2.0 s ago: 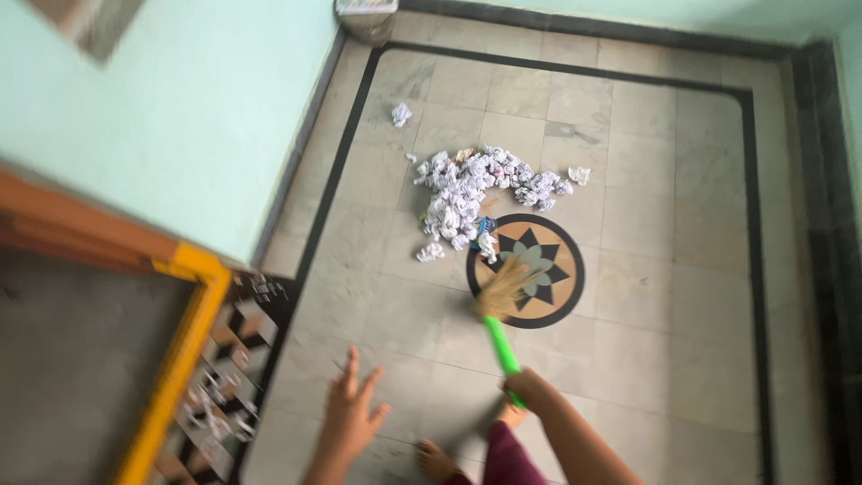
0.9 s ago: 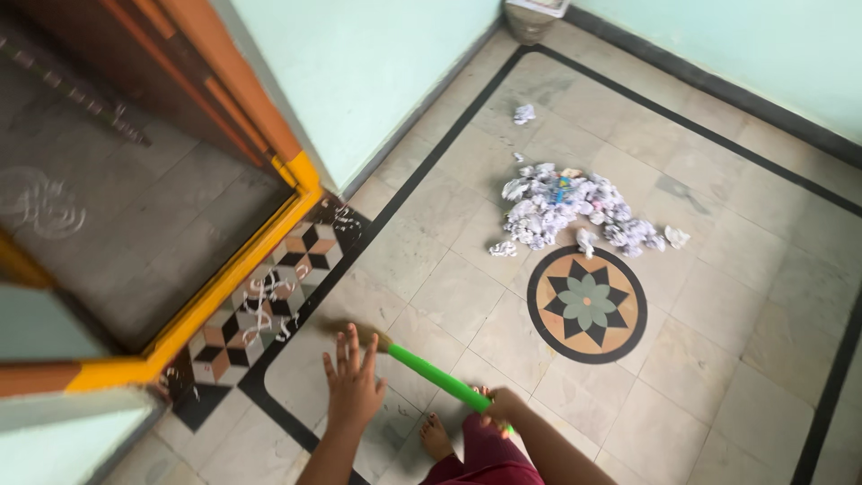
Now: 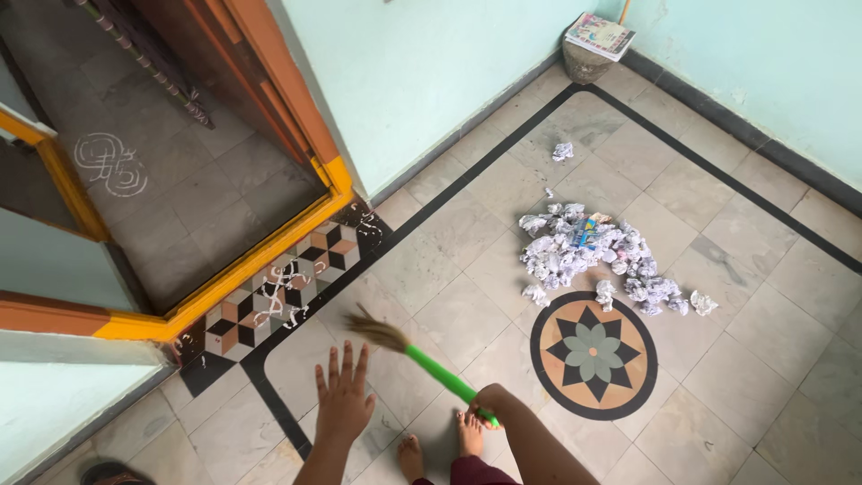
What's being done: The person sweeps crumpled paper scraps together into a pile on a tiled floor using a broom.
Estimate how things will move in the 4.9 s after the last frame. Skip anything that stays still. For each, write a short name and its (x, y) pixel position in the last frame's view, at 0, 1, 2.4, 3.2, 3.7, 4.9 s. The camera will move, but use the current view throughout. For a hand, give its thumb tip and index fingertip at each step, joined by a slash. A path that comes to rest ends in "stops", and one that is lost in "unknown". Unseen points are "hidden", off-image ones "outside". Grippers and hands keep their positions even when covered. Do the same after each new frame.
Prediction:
grass broom with green handle: (419, 356) (408, 297) (486, 155) (476, 145) (425, 162) (583, 217)
pile of crumpled paper scraps: (590, 249) (590, 249) (590, 249) (542, 108) (559, 114) (645, 123)
crumpled white paper ball: (536, 294) (536, 294) (536, 294) (536, 294) (536, 294) (485, 173)
left hand: (371, 396)/(364, 345) (324, 375)/(303, 330) (354, 158)/(359, 119) (388, 54)/(410, 39) (412, 86)/(437, 70) (473, 101)/(495, 87)
right hand: (467, 406)/(470, 411) (430, 346)/(433, 349) (470, 193)/(476, 201) (424, 187)/(426, 197) (418, 210)/(428, 215) (512, 258)/(531, 265)

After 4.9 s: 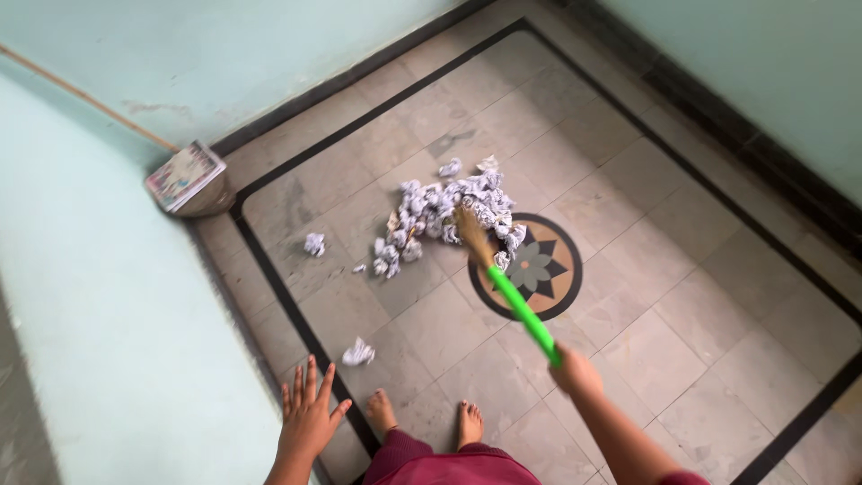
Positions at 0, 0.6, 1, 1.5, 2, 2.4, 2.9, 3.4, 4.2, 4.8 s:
grass broom with green handle: (501, 280) (391, 353) (399, 284) (320, 265) (432, 271) (434, 282) (435, 274) (308, 175) (287, 94) (322, 56)
pile of crumpled paper scraps: (447, 212) (426, 209) (413, 198) (425, 202) (420, 183) (411, 191) stops
crumpled white paper ball: (314, 244) (314, 244) (314, 244) (291, 224) hidden hidden hidden hidden hidden hidden
left hand: (351, 398)/(333, 362) (299, 342)/(289, 304) (278, 339)/(267, 305) (250, 334)/(239, 300) (304, 331)/(288, 301) (318, 304)/(306, 273) (335, 257)/(317, 218) (347, 201)/(340, 163) (341, 106)/(346, 103) (373, 82)/(381, 79)
right hand: (553, 368)/(556, 345) (463, 387)/(456, 373) (429, 390)/(447, 377) (353, 306)/(359, 307) (486, 351)/(491, 345) (469, 336)/(478, 317) (491, 324)/(489, 297) (438, 264)/(441, 228) (517, 188)/(520, 154) (545, 218)/(560, 186)

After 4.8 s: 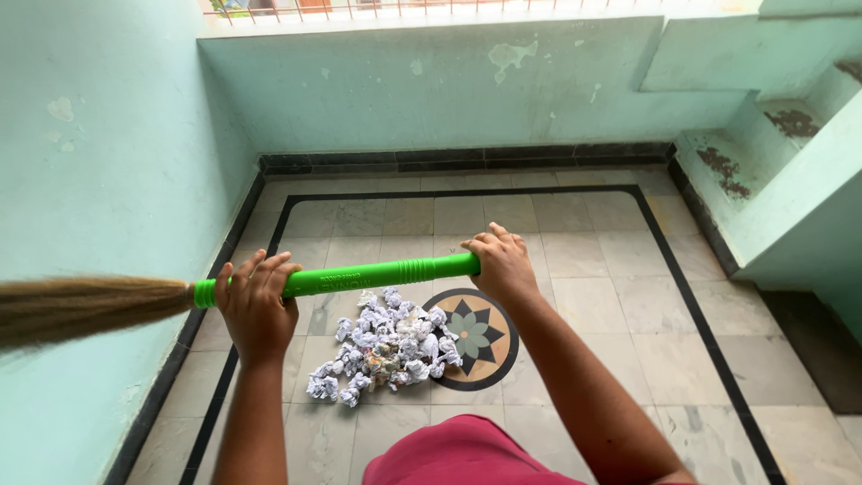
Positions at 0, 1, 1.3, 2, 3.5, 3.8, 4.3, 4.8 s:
grass broom with green handle: (229, 290) (267, 334) (283, 357) (309, 303) (259, 305) (279, 288) (415, 285) hidden
left hand: (288, 277)/(295, 269) (312, 331)/(323, 320) (327, 350)/(341, 340) (358, 296)/(364, 280) (323, 308)/(323, 302) (347, 293)/(345, 288) (391, 291)/(392, 267) (403, 340)/(384, 307)
right hand: (475, 271)/(465, 245) (464, 360)/(463, 337) (485, 363)/(477, 337) (511, 285)/(499, 267) (449, 325)/(444, 317) (474, 322)/(473, 314) (520, 316)/(523, 309) unknown

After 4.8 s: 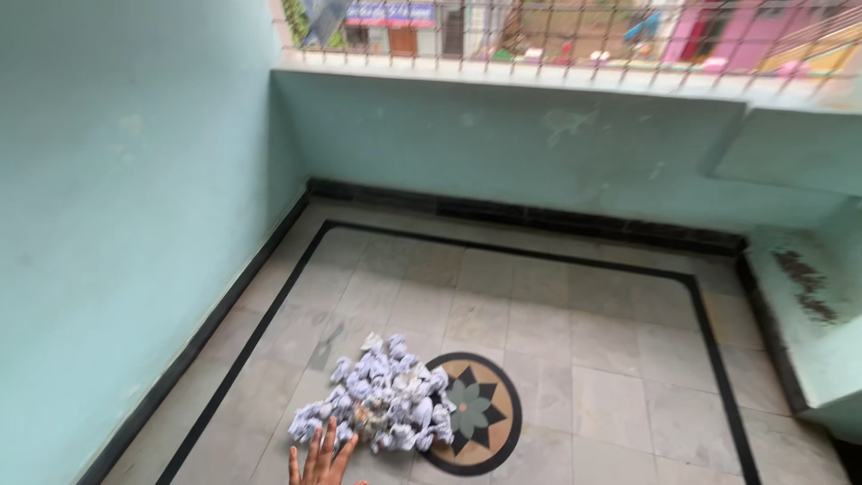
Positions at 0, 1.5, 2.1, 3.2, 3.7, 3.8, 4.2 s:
grass broom with green handle: hidden (307, 425) (283, 432) (288, 363) (295, 436) (314, 404) (312, 440)
pile of crumpled paper scraps: (381, 397) (310, 388) (294, 374) (281, 329) (262, 341) (270, 332) (391, 377)
left hand: (371, 466)/(358, 424) outside/(179, 467) outside/(101, 477) (150, 410)/(149, 387) (157, 413)/(165, 385) (164, 408)/(167, 378) (207, 414)/(211, 380)

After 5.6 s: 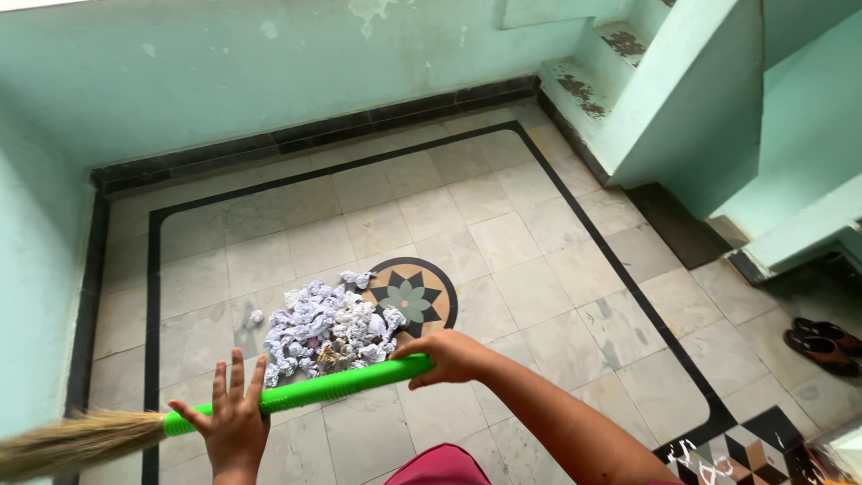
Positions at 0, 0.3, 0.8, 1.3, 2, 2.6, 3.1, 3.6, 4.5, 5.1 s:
grass broom with green handle: (195, 419) (197, 385) (215, 331) (186, 341) (475, 330) (412, 406) (420, 357) (400, 324) (336, 376) (379, 310)
pile of crumpled paper scraps: (327, 329) (327, 329) (327, 329) (327, 329) (327, 329) (327, 329) (327, 329) (327, 329) (327, 329) (308, 302)
crumpled brownish paper: hidden hidden hidden hidden hidden (225, 317) (225, 317) (225, 317) (225, 317) (292, 330)
left hand: (256, 394)/(260, 361) (283, 360)/(288, 340) (309, 318)/(323, 306) (292, 339)/(306, 326) (276, 411)/(244, 364) (195, 467)/(179, 417) (245, 422)/(226, 379) (281, 383)/(263, 339) (234, 415)/(208, 378) (268, 386)/(250, 348)
right hand: (413, 392)/(393, 360) (441, 355)/(426, 339) (454, 350)/(434, 334) (432, 382)/(419, 372) (508, 462)/(523, 442) (403, 464)/(417, 458) (460, 453)/(465, 440) (425, 396)/(431, 393) (379, 413)/(380, 407) (407, 398)/(420, 378)

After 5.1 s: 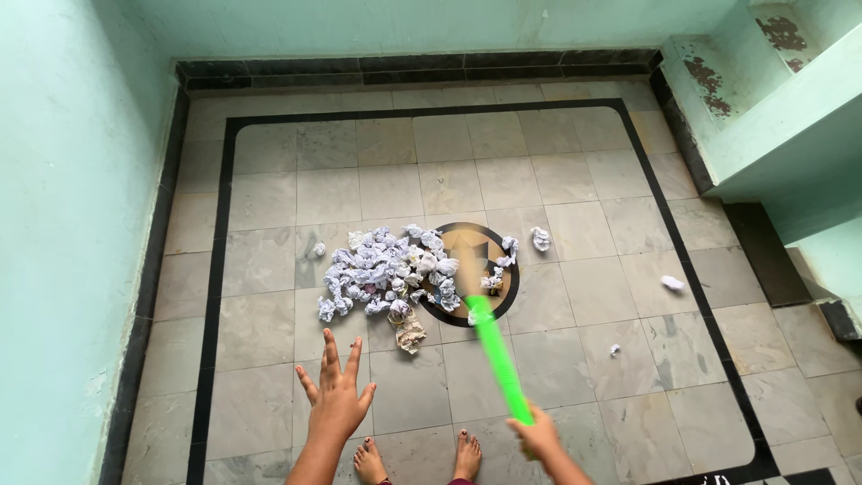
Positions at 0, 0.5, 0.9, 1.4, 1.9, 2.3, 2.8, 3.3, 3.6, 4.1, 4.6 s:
grass broom with green handle: (481, 310) (387, 342) (505, 341) (323, 343) (430, 312) (487, 323) (417, 373) (581, 356) (497, 381) (595, 374) (388, 362)
pile of crumpled paper scraps: (387, 271) (383, 269) (393, 252) (372, 263) (406, 243) (438, 237) (454, 249) stops
blue wrapper: hidden hidden (478, 260) (474, 265) (474, 265) (524, 274) (556, 278) (556, 292) (601, 297) stops
crumpled brownish paper: (409, 334) (405, 330) (473, 325) (490, 321) (490, 321) (490, 321) (490, 321) (490, 321) (490, 321) (612, 331) (587, 341)
left hand: (372, 387)/(357, 340) (329, 408)/(313, 360) (342, 393)/(329, 348) (305, 402)/(292, 355) (276, 411)/(263, 360) (317, 388)/(307, 338) (342, 400)/(331, 351) (368, 412)/(356, 362) (405, 392)/(395, 343) (372, 409)/(353, 362) (311, 421)/(290, 374)
right hand: (505, 419)/(517, 396) (430, 399)/(433, 386) (505, 400)/(508, 406) (405, 406)/(406, 380) (451, 356)/(453, 368) (472, 406)/(475, 413) (468, 442)/(474, 437) (575, 456)/(579, 456) (550, 481)/(551, 463) (586, 462)/(591, 462) (444, 425)/(449, 406)

